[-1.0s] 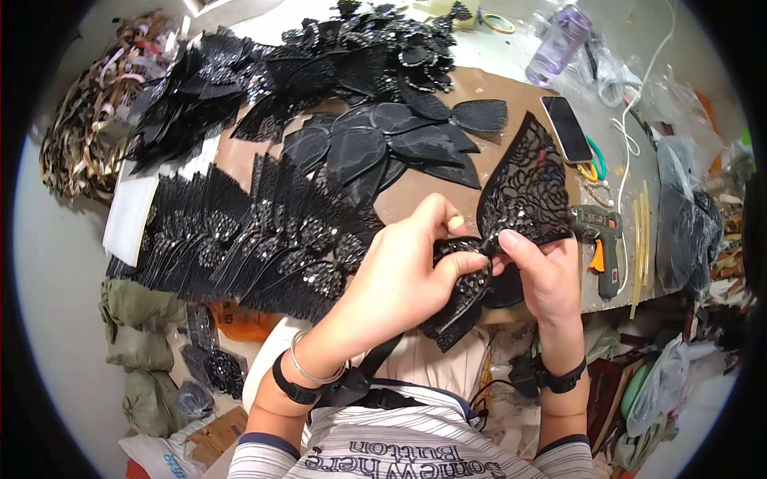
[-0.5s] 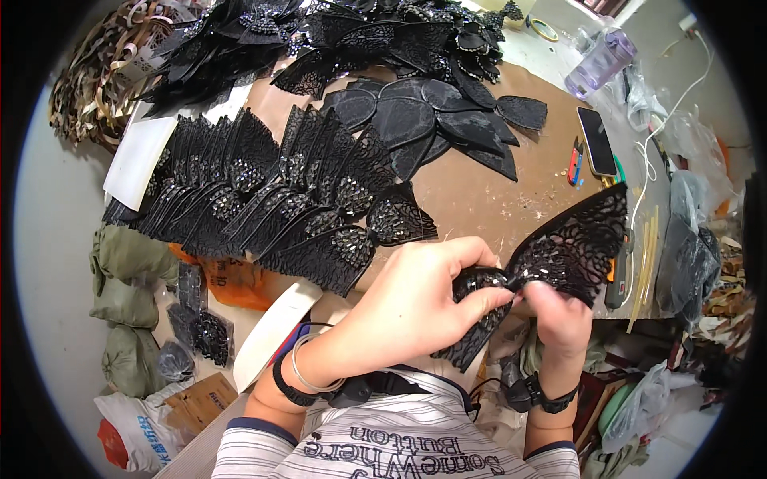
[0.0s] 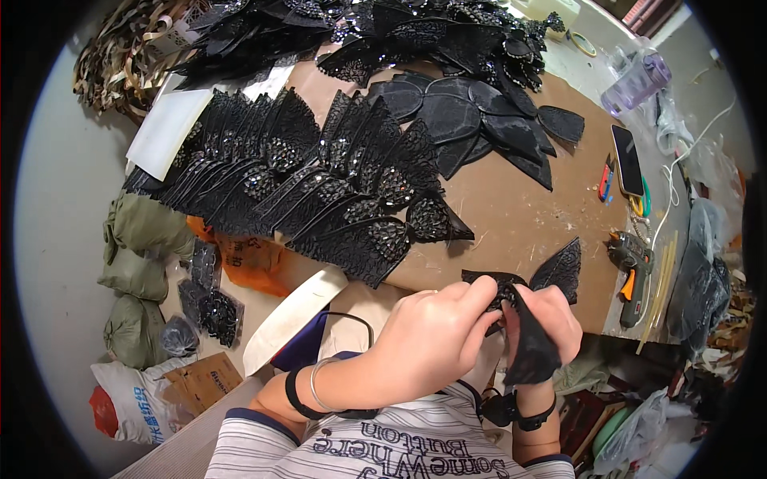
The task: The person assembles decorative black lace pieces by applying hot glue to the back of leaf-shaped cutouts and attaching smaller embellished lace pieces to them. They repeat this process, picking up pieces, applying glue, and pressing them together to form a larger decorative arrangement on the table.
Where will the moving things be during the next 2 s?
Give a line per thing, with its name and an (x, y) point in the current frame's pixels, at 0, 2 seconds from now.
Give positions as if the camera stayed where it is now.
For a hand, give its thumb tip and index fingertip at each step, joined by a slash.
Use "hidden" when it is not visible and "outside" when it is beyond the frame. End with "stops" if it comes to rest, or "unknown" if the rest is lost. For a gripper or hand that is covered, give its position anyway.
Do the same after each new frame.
large black lace bow with sequin center: (512, 307) (433, 203)
left hand: (490, 317)/(483, 303) (507, 348)/(503, 331)
right hand: (507, 303)/(520, 291) (546, 345)/(553, 324)

